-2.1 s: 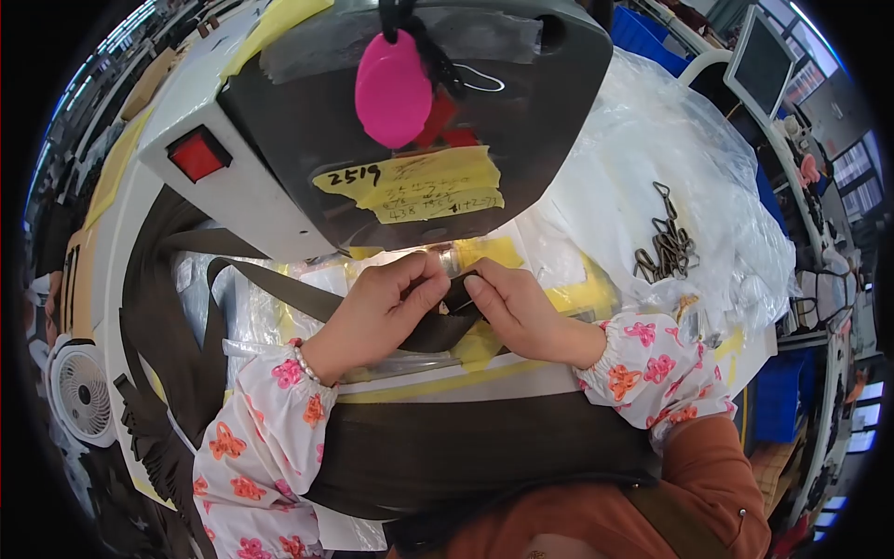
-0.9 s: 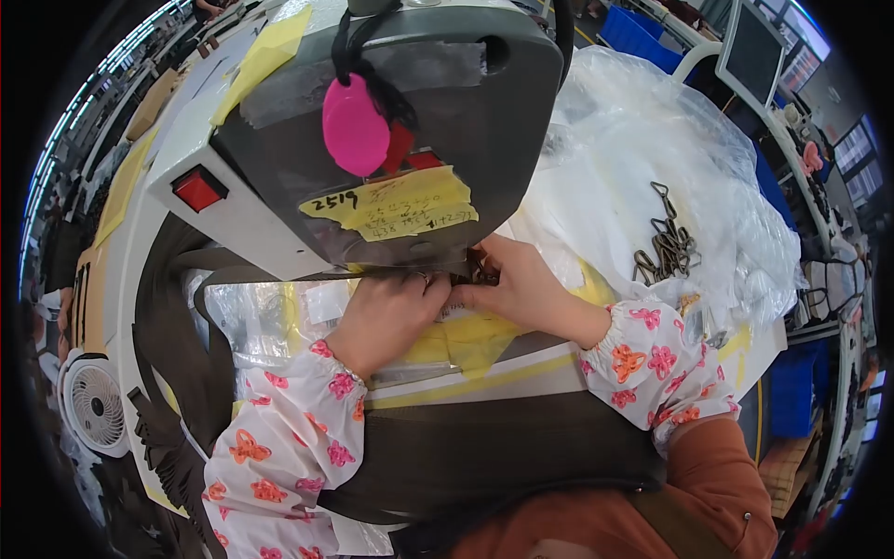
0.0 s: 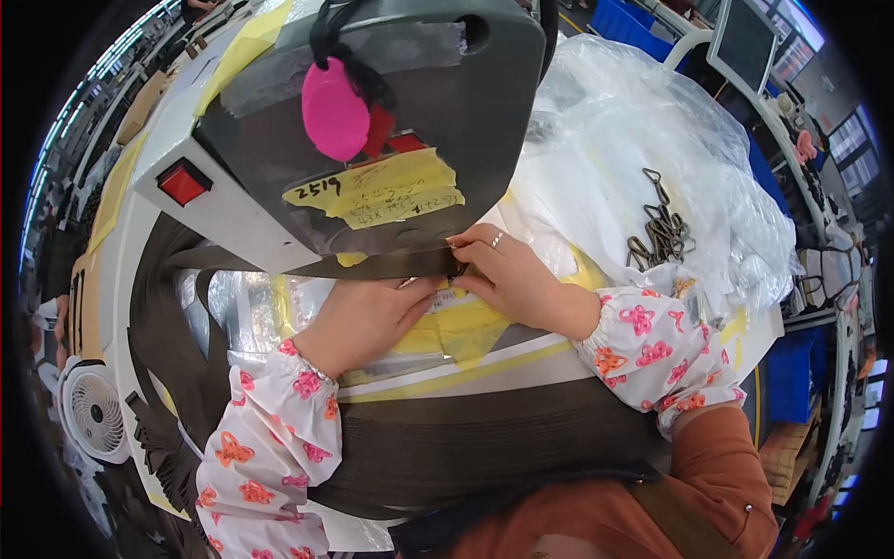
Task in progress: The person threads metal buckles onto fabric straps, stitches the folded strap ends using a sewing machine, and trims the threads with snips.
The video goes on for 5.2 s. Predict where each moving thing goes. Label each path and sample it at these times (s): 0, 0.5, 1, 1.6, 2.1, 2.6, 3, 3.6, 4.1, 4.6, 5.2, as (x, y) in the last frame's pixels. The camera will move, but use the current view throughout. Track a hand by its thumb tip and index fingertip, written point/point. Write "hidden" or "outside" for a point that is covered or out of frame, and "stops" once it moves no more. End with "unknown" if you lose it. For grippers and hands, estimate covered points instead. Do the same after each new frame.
dark olive fabric strap: (314, 267) (226, 261) (309, 271) (314, 277) (306, 266) (309, 265) (202, 260) (241, 257) (228, 259) stops
metal snap hook buckle: (460, 261) (443, 261) (445, 260) hidden hidden hidden hidden hidden (434, 254) (424, 250) (424, 244)
left hand: (427, 299)/(441, 280) (417, 309)/(435, 274) (415, 292)/(436, 268) (419, 294)/(440, 272) (410, 276)/(423, 259) (404, 270)/(423, 252) (387, 261)/(400, 246) (405, 282)/(409, 262) (401, 293)/(410, 278) (393, 284)/(405, 269) (374, 255)/(378, 234)
right hand: (458, 282)/(450, 256) (466, 283)/(449, 267) (472, 282)/(451, 260) (467, 292)/(462, 278) (467, 276)/(456, 260) (474, 266)/(454, 252) (472, 254)/(450, 241) (473, 275)/(442, 252) (471, 277)/(443, 266) (466, 268)/(439, 256) (462, 250)/(441, 241)

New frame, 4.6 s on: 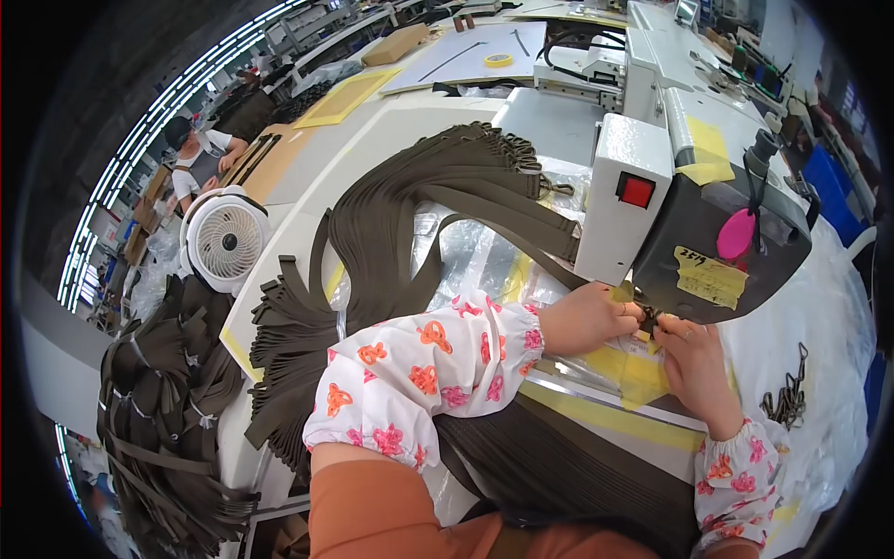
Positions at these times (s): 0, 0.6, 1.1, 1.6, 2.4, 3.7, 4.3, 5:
dark olive fabric strap: (503, 231) (500, 225) (533, 267) (489, 222) hidden hidden hidden hidden
left hand: (615, 334)/(630, 328) (615, 304)/(627, 291) (510, 243)/(493, 247) (452, 185)/(438, 187) (596, 427)/(646, 388) (604, 427)/(645, 409) (633, 359)/(637, 328) (624, 328)/(630, 320)
right hand: (673, 353)/(662, 333) (675, 338)/(665, 323) (663, 353)/(668, 331) (559, 333)/(566, 328) (665, 371)/(678, 368) (659, 405)/(677, 399) (650, 408)/(666, 405) (646, 405)/(658, 402)

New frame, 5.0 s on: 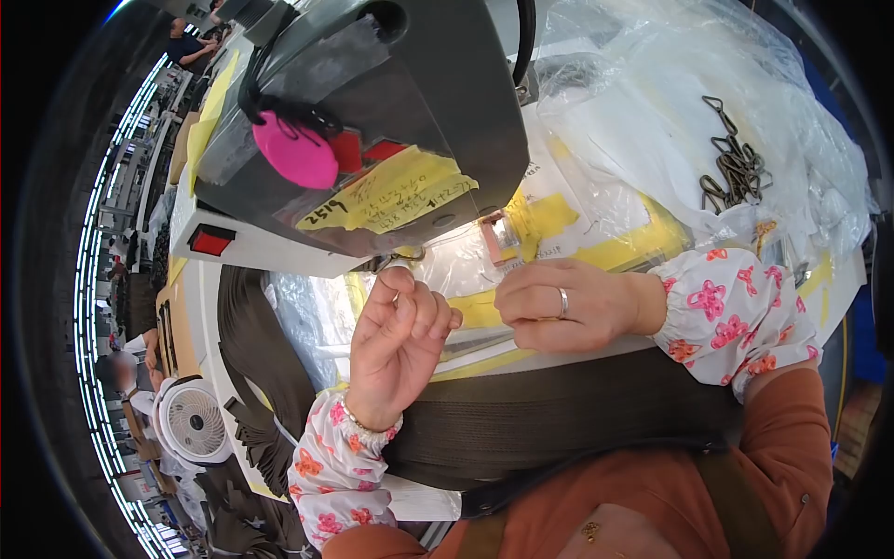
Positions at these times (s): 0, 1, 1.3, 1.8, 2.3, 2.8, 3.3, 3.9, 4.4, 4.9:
dark olive fabric strap: hidden hidden hidden hidden hidden hidden hidden (501, 393) (393, 326) (347, 313)
left hand: (401, 303)/(409, 283) (520, 374)/(537, 327) (512, 367)/(530, 322) (520, 373)/(536, 324) (521, 372)/(536, 324) (510, 364)/(519, 317) (361, 246)/(359, 236) (473, 413)/(462, 389) (331, 331)/(323, 325) (485, 311)/(476, 306)
right hand: (523, 334)/(526, 329) (537, 317)/(541, 306) (531, 312)/(535, 294) (529, 319)/(538, 305) (534, 322)/(545, 306) (534, 313)/(541, 301) (565, 384)/(567, 345) (569, 417)/(553, 375) (566, 324)/(584, 327) (718, 109)/(726, 114)

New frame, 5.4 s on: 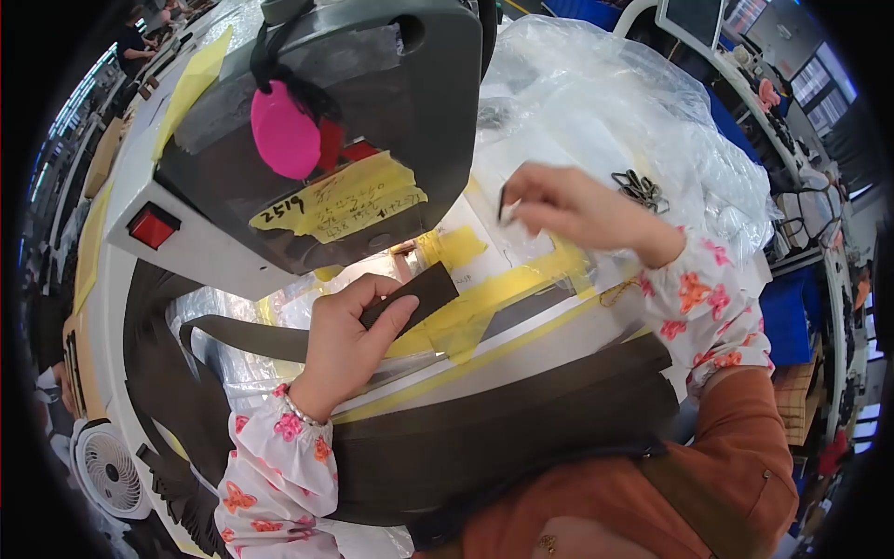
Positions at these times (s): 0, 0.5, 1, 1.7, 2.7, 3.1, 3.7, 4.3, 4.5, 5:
dark olive fabric strap: (265, 340) (255, 333) (232, 332) (269, 326) (284, 319) (298, 294) (314, 289) (309, 291) (291, 299) (399, 257)
metal snap hook buckle: (503, 204) (434, 288) hidden hidden (474, 299) (477, 301) (461, 236) (443, 261) hidden hidden
left hand: (409, 304)/(399, 302) (427, 296)/(414, 293) (438, 307)/(415, 291) (411, 312)/(417, 270) (454, 318)/(462, 303) (400, 298)/(406, 269) (418, 288)/(427, 255) (413, 302)/(423, 270) (408, 305)/(412, 281) (394, 299)/(409, 270)
right hand: (523, 208)/(511, 196) (442, 298)/(447, 281) (429, 275)/(428, 294) (439, 272)/(447, 301) (434, 249)/(423, 271) (440, 258)/(430, 280) (447, 268)/(437, 231) (444, 268)/(437, 246) (450, 278)/(439, 263) (454, 280)/(432, 260)

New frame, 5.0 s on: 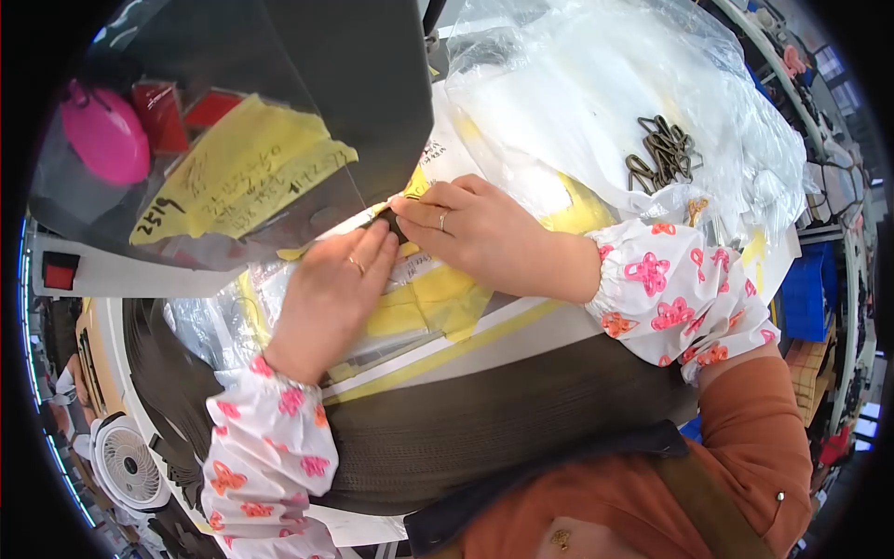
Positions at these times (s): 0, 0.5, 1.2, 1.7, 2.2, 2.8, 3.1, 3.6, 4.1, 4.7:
dark olive fabric strap: (374, 224) (376, 233) (395, 228) hidden hidden (389, 233) (389, 229) hidden hidden (278, 277)
left hand: (372, 273)/(387, 239) (382, 262)/(393, 233) (370, 255)/(381, 231) (346, 242)/(364, 222) (348, 238)/(367, 211) (370, 268)/(380, 256) (364, 265)/(376, 256) (343, 252)/(372, 214) (245, 254)/(247, 231) (173, 274)/(169, 262)
right hand: (443, 246)/(414, 225) (448, 244)/(425, 228) (441, 238)/(431, 227) (431, 212)/(421, 200) (437, 207)/(412, 192) (439, 240)/(414, 229) (438, 236)/(419, 227) (436, 214)/(408, 204) (431, 216)/(409, 202) (371, 313)/(368, 297)

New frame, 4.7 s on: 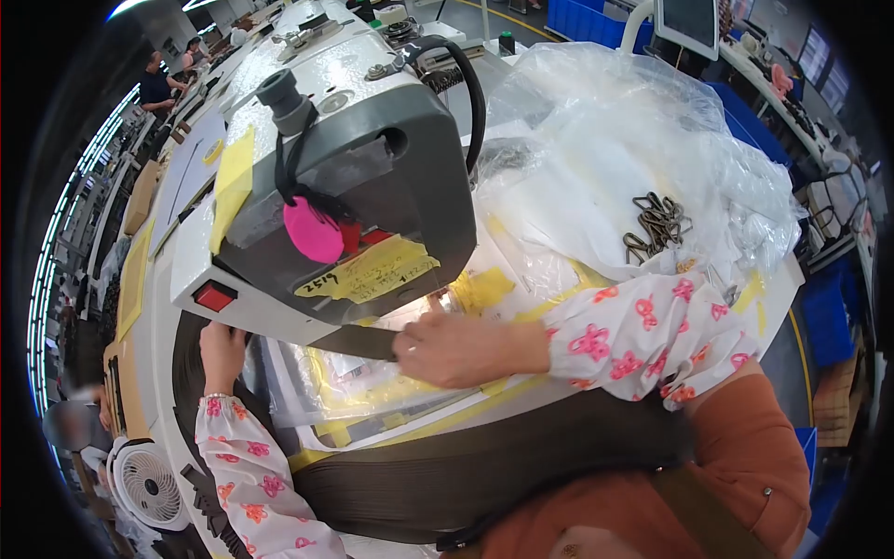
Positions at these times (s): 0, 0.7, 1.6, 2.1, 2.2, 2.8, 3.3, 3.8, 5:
left hand: (240, 326)/(236, 315) (406, 393)/(396, 374) (488, 423)/(516, 389) (488, 420)/(521, 392) (486, 420)/(521, 393) (486, 421)/(520, 391) (484, 419)/(521, 390) (481, 427)/(493, 381) (429, 417)/(430, 374)
right hand: (422, 369)/(421, 357) (460, 387)/(456, 376) (473, 355)/(493, 355) (482, 372)/(490, 361) (482, 372)/(493, 363) (483, 368)/(495, 367) (484, 367)/(494, 368) (478, 380)/(483, 372) (750, 305)/(752, 297)

